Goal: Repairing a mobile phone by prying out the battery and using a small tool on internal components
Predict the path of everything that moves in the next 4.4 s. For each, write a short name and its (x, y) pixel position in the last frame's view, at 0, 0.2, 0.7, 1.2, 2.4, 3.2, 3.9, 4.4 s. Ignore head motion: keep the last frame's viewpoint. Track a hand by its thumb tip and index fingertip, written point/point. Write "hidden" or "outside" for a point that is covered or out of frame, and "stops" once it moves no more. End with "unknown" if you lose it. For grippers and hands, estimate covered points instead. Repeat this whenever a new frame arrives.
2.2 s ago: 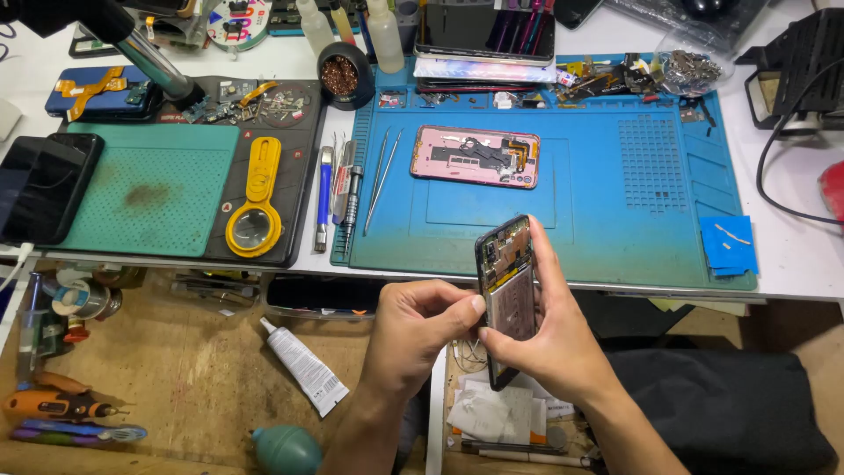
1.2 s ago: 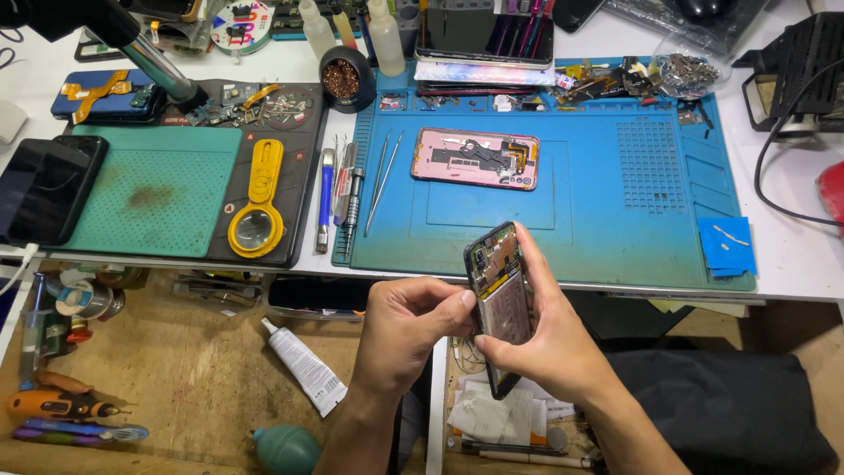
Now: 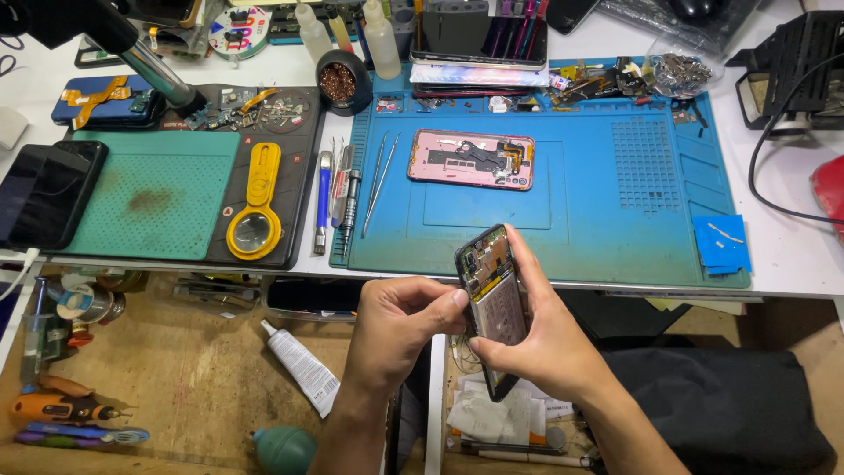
opened phone with exposed battery: (494, 309) (495, 309) (495, 310) (496, 311) (497, 311) (495, 318) (491, 320) (490, 326)
left hand: (463, 296)/(468, 300) (462, 296)/(467, 301) (463, 296)/(467, 303) (464, 294)/(470, 299) (464, 292)/(470, 299) (442, 280)/(454, 277) (472, 291)/(462, 283) (416, 263)/(408, 255)
right hand: (474, 342)/(504, 226) (476, 341)/(506, 225) (475, 343)/(506, 227) (475, 340)/(503, 227) (475, 343)/(502, 226) (481, 344)/(498, 238) (476, 346)/(495, 238) (484, 351)/(486, 243)

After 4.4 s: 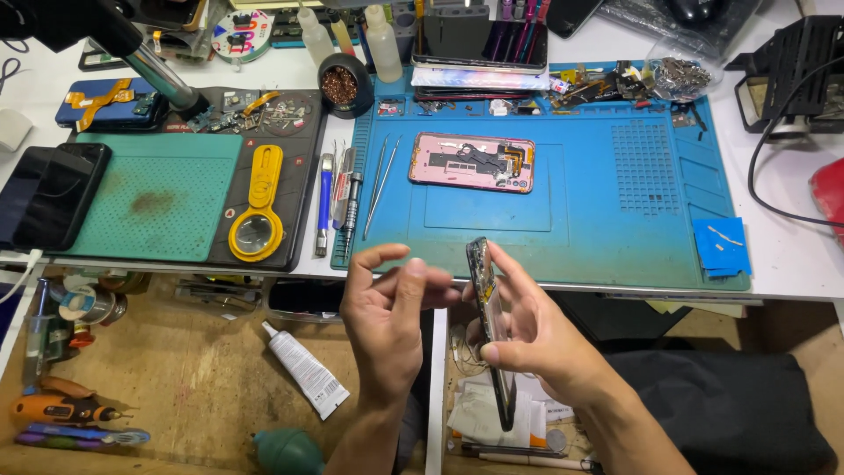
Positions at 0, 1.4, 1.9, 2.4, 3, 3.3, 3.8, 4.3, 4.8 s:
opened phone with exposed battery: (491, 327) (495, 313) (497, 317) (495, 327) (494, 322) (495, 315) (497, 305) (497, 305) (541, 262)
left hand: (417, 263)/(409, 256) (466, 292)/(473, 290) (468, 288)/(477, 291) (463, 290)/(473, 280) (465, 291)/(469, 273) (465, 290)/(470, 280) (465, 290)/(469, 286) (458, 277)/(470, 266) (510, 298)/(518, 264)
right hand: (485, 351)/(487, 245) (475, 343)/(503, 233) (477, 340)/(501, 236) (482, 340)/(482, 244) (476, 336)/(491, 242) (471, 335)/(504, 236) (467, 335)/(518, 224) (470, 327)/(517, 227) (527, 271)/(576, 206)

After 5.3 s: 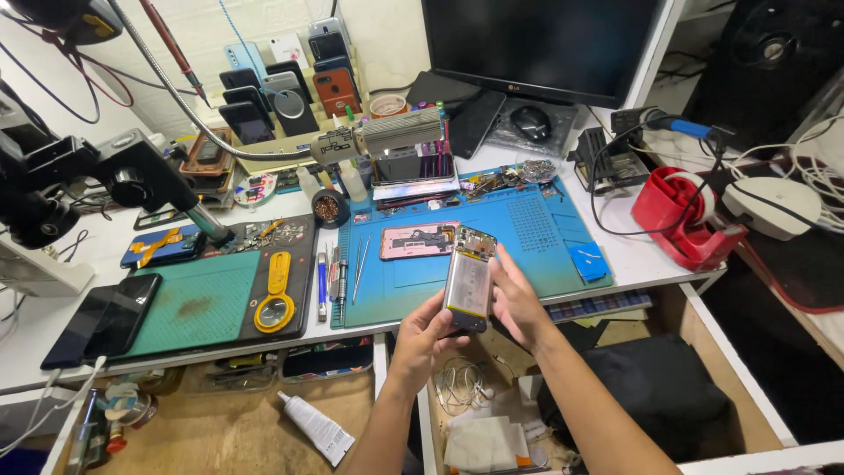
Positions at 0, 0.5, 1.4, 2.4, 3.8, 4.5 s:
opened phone with exposed battery: (470, 278) (478, 294) stops
left hand: (452, 311)/(453, 288) (445, 309)/(453, 297) (428, 302)/(420, 283) (407, 240)/(411, 231) (423, 235)/(428, 237) (420, 230)/(422, 235)
right hand: (488, 260)/(498, 245) (550, 241)/(540, 262) (493, 274)/(487, 313) (401, 380)/(445, 381) (406, 381)/(405, 387) (409, 380)/(407, 384)

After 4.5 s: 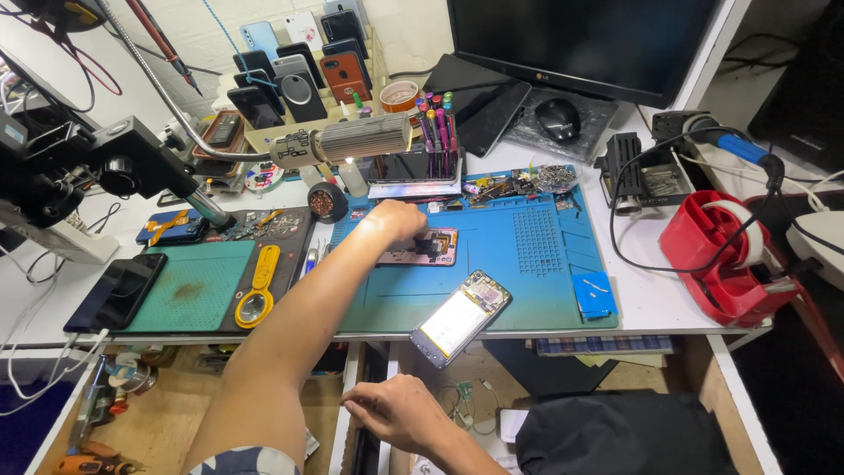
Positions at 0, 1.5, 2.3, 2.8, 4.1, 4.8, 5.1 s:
black plastic motherboard cover: (425, 240) (390, 278) (367, 289) stops
thin silver metal bracket strip: hidden (393, 289) (383, 311) stops
left hand: (407, 235)/(411, 239) (382, 297)/(391, 292) (361, 281)/(362, 275) (479, 340)/(450, 264) (395, 313)/(397, 308) (406, 319)/(410, 307) (425, 333)/(423, 321)
right hand: (351, 405)/(350, 408) (350, 409)/(346, 408) (354, 413)/(352, 412) (363, 427)/(360, 417) (471, 311)/(512, 278) (447, 318)/(500, 271) (452, 314)/(469, 276)

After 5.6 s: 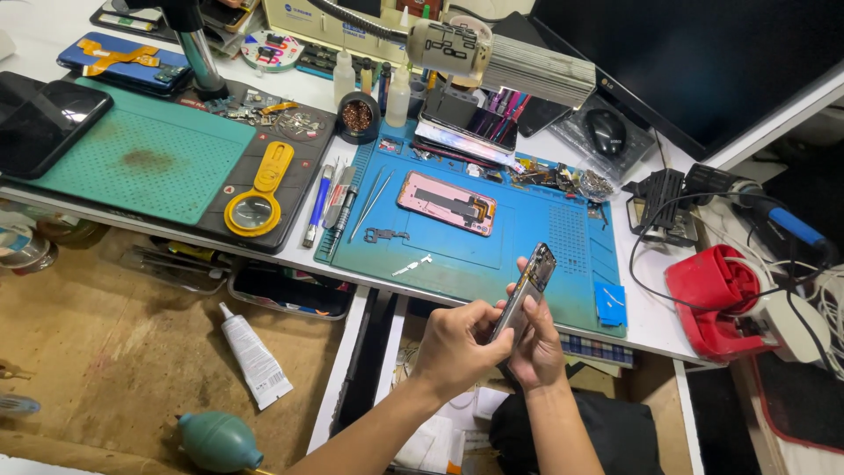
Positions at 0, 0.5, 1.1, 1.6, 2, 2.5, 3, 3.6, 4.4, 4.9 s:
opened phone with exposed battery: (522, 298) (504, 296) (477, 307) (467, 309) (467, 310) (468, 309) (466, 308) (467, 306) (485, 299) (497, 302)
thin silver metal bracket strip: (411, 265) (411, 265) (422, 268) (424, 270) (423, 259) (415, 256) (423, 261) (432, 248) (435, 255) (425, 261)
left hand: (507, 330)/(501, 327) (405, 267)/(394, 255) (404, 270)/(402, 271) (409, 270)/(404, 274) (408, 263)/(403, 267) (417, 269)/(408, 261) (414, 267)/(408, 268) (420, 251)/(420, 251) (428, 260)/(434, 255) (398, 235)/(402, 224)
right hand: (527, 301)/(524, 263) (512, 289)/(513, 269) (478, 298)/(493, 271) (471, 302)/(487, 266) (471, 297)/(484, 268) (471, 296)/(486, 271) (468, 296)/(483, 269) (470, 297)/(487, 267) (493, 286)/(512, 263) (508, 292)/(526, 280)

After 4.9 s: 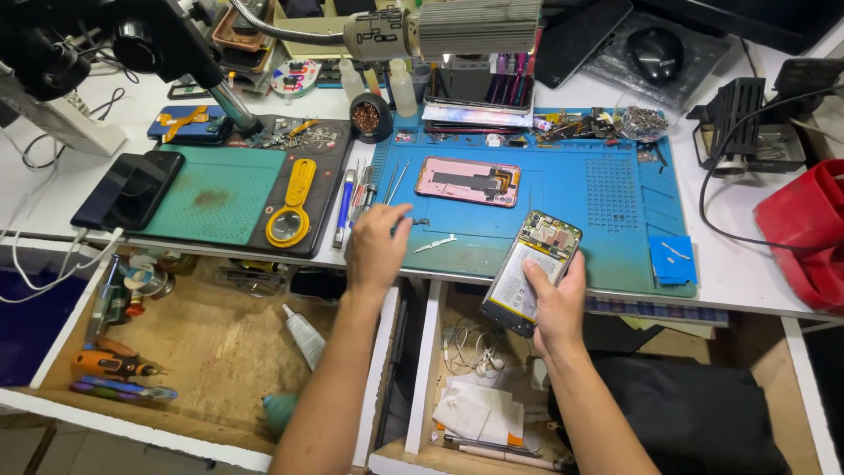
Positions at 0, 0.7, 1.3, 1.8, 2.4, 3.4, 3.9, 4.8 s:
opened phone with exposed battery: (531, 273) (531, 274) (510, 280) (498, 282) (494, 281) (479, 284) (486, 302) (474, 308)
black plastic motherboard cover: (415, 222) (406, 225) (414, 191) (469, 250) (482, 267) (451, 230) (463, 241) (475, 254)
left hand: (409, 222)/(411, 211) (396, 235)/(399, 221) (407, 201)/(413, 187) (454, 256)/(450, 242) (475, 273)/(471, 249) (438, 248)/(425, 223) (447, 256)/(437, 230) (458, 266)/(453, 239)
right hand: (528, 262)/(549, 247) (524, 264)/(547, 245) (509, 268)/(524, 245) (505, 275)/(513, 223) (498, 263)/(493, 269) (486, 255)/(528, 208) (504, 263)/(495, 255) (491, 270)/(483, 263)

